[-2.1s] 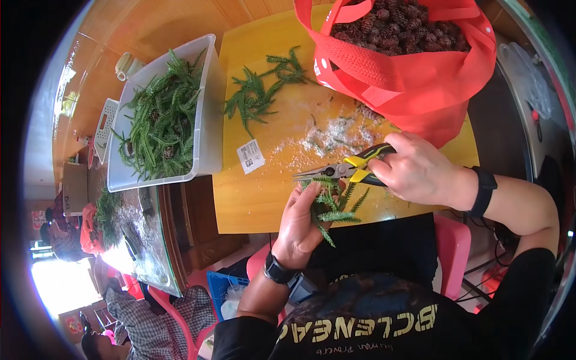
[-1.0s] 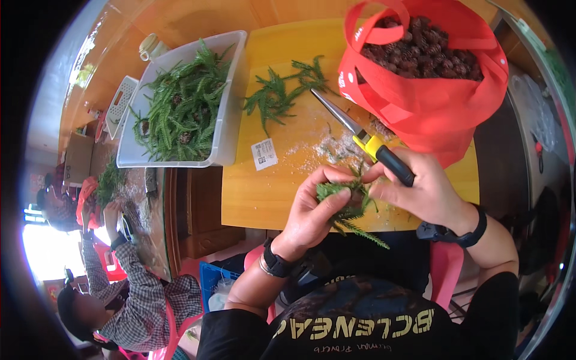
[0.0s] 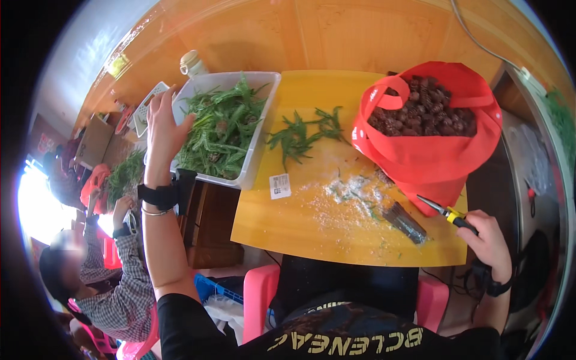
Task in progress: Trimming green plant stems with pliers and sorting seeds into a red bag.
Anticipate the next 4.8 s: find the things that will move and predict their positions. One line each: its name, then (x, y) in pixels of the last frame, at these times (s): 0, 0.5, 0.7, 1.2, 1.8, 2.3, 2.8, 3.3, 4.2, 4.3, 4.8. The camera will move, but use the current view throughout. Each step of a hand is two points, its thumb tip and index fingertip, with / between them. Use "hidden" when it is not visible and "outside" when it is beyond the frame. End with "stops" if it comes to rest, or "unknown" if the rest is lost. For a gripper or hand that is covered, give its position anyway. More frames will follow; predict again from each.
yellow and black needle-nose pliers: (450, 215) (435, 224) (433, 223) (452, 223) stops
small branched green sprig: (329, 124) (329, 124) (338, 126) (341, 130) (324, 167) (345, 167) stops
small brown pine cone: (383, 176) (383, 176) (383, 176) (383, 176) (383, 176) (386, 177) (374, 190) (357, 208) (353, 223) stops
thin brown wire: hidden hidden hidden hidden hidden hidden hidden (374, 203) (364, 222) stops
left hand: (187, 112)/(174, 88) (320, 135)/(323, 128) (330, 128)/(333, 117) (331, 132)/(329, 128) (314, 179)/(309, 171) (378, 188)/(385, 178) (364, 183)/(372, 174) (352, 217)/(354, 201) (358, 238)/(352, 209) (359, 239)/(353, 210) (338, 220)/(357, 213)
right hand: (459, 234)/(466, 228) (444, 244)/(450, 235) (440, 236)/(445, 228) (399, 209)/(406, 205) (401, 204)/(404, 202) (398, 196)/(400, 192) (398, 210)/(395, 206) (388, 214)/(380, 204) (371, 224)/(371, 219) stops

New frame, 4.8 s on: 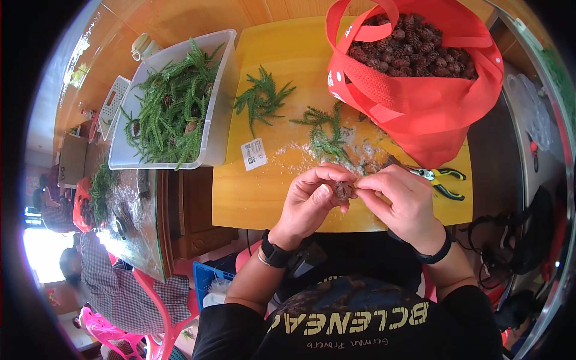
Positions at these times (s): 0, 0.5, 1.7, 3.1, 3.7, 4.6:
small brown pine cone: (343, 191) (339, 202) (343, 193) (355, 208) stops
thin brown wire: (355, 188) (353, 196) (361, 188) (373, 205) (368, 215) (363, 200)
left hand: (322, 189)/(343, 177) (322, 189)/(346, 192) (336, 192)/(347, 180) (347, 206)/(358, 199) (349, 208)/(359, 203) (349, 213)/(355, 199)
right hand: (363, 189)/(365, 183) (364, 196)/(367, 189) (375, 188)/(370, 149) (363, 197)/(367, 194) (367, 197)/(361, 190) (354, 215)/(367, 204)

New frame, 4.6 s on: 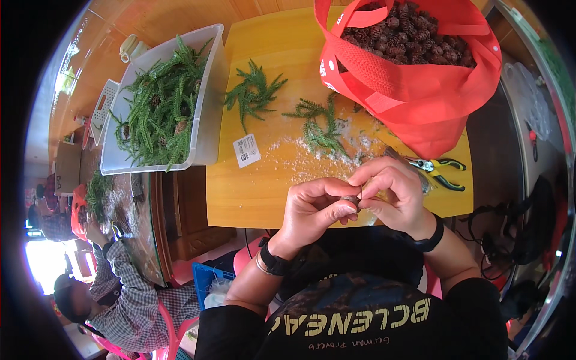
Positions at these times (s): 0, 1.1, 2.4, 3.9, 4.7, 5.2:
yellow and black needle-nose pliers: (430, 166) (439, 173) (409, 196) (409, 187) (441, 175) (441, 184)
small brown pine cone: (351, 202) (341, 185) (348, 193) (345, 173) (345, 169) (373, 189)
thin brown wire: (362, 194) (342, 170) (352, 167) (350, 164) (329, 176) (370, 171)
left hand: (348, 209)/(354, 194) (325, 180)/(336, 169) (333, 190)/(342, 174) (341, 177)/(335, 164) (340, 176)/(329, 156) (359, 184)/(362, 175)
right hand: (354, 210)/(366, 198) (447, 185)/(450, 169) (420, 215)/(428, 203) (418, 204)/(428, 198) (445, 192)/(452, 182) (394, 195)/(377, 170)

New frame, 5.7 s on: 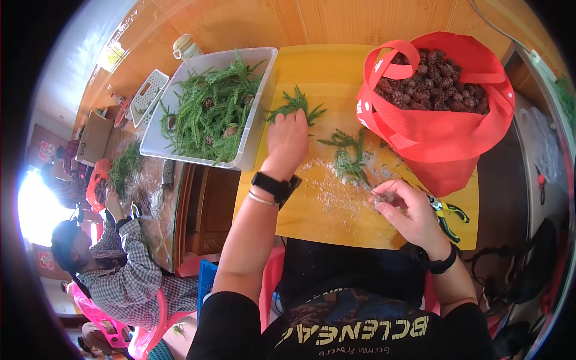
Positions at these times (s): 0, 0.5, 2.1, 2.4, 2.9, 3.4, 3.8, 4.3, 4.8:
small green fir wreath ring: (295, 109) (312, 120) (363, 203) (358, 200) (359, 203) (362, 199) (358, 185) (363, 188) (371, 193)
small brown pine cone: (383, 200) (386, 198) (402, 198) (404, 197) (402, 201) (405, 191) (393, 206) (377, 206) (379, 203)
left hand: (301, 135)/(298, 116) (305, 130)/(296, 105) (346, 227)/(357, 179) (350, 212)/(351, 177) (363, 211)/(365, 183) (348, 202)/(347, 188) (345, 191)/(340, 181) (351, 193)/(346, 184) (366, 201)/(362, 191)
right hand: (382, 205)/(378, 194) (388, 203)/(383, 191) (375, 207)/(393, 201) (376, 205)/(395, 199) (375, 205)/(394, 202) (387, 200)/(398, 191) (388, 208)/(387, 196) (371, 216)/(380, 196) (373, 214)/(386, 197)

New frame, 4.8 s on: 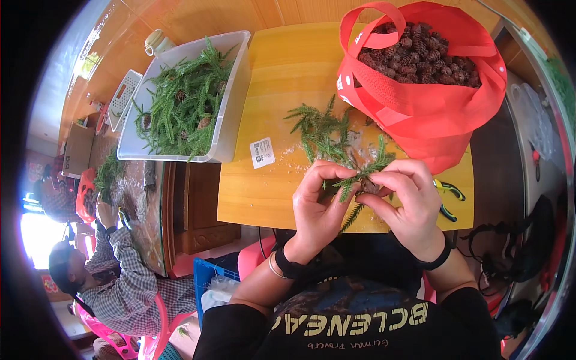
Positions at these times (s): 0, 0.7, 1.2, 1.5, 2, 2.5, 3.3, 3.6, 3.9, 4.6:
small green fir wreath ring: (359, 177) (362, 177) (361, 177) (360, 179) (359, 191) (365, 205) (364, 214) (361, 208) (363, 205) (364, 200)
small brown pine cone: (369, 186) (367, 185) (363, 185) (364, 186) (360, 198) hidden hidden hidden hidden hidden
thin brown wire: hidden hidden hidden hidden (353, 171) (368, 192) hidden hidden hidden (381, 199)
left hand: (354, 185)/(349, 175) (356, 182)/(354, 172) (352, 186)/(347, 174) (360, 190)/(348, 179) (361, 198)/(349, 191) (361, 214)/(364, 205) (365, 214)/(367, 206) (358, 209)/(363, 199) (367, 207)/(360, 199) (364, 209)/(360, 200)
right hand: (363, 198)/(377, 180) (364, 196)/(375, 181) (366, 198)/(376, 192) (372, 194)/(376, 190) (373, 199)/(379, 171) (377, 219)/(377, 194) (382, 213)/(385, 201) (376, 206)/(388, 200) (379, 200)/(391, 197) (390, 203)/(386, 192)

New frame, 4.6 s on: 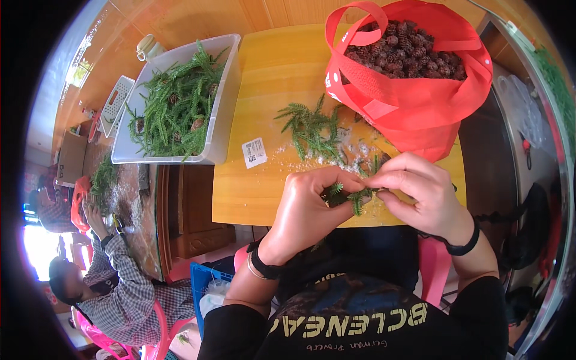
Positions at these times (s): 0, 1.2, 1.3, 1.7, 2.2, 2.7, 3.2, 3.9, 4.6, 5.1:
yellow and black needle-nose pliers: hidden (451, 185) (444, 192) (404, 205) (406, 197) (400, 169) (414, 168) (377, 155) (377, 155) hidden
small green fir wreath ring: (356, 192) (350, 214) (352, 219) (357, 233) (359, 217) (340, 136) (339, 187) (359, 226) (364, 218) (361, 187)
small brown pine cone: hidden (339, 218) (340, 224) (347, 238) (349, 224) (339, 209) (329, 195) (357, 234) (355, 226) (357, 230)
thin brown wire: (373, 190) (345, 185) hidden hidden hidden hidden hidden (368, 205) hidden hidden
left hand: (357, 200)/(353, 192) (337, 216)/(328, 193) (339, 221)/(331, 199) (345, 236)/(338, 211) (352, 222)/(339, 200) (345, 159)/(341, 150) (326, 190)/(312, 170) (365, 230)/(362, 213) (361, 223)/(355, 203) (358, 197)/(350, 185)
right hand: (382, 193)/(377, 182) (454, 204)/(460, 197) (447, 211)/(456, 203) (416, 231)/(430, 210) (413, 221)/(432, 203) (407, 192)/(425, 185) (421, 189)/(433, 179) (374, 220)/(378, 202) (385, 197)/(379, 190) (387, 193)/(384, 178)

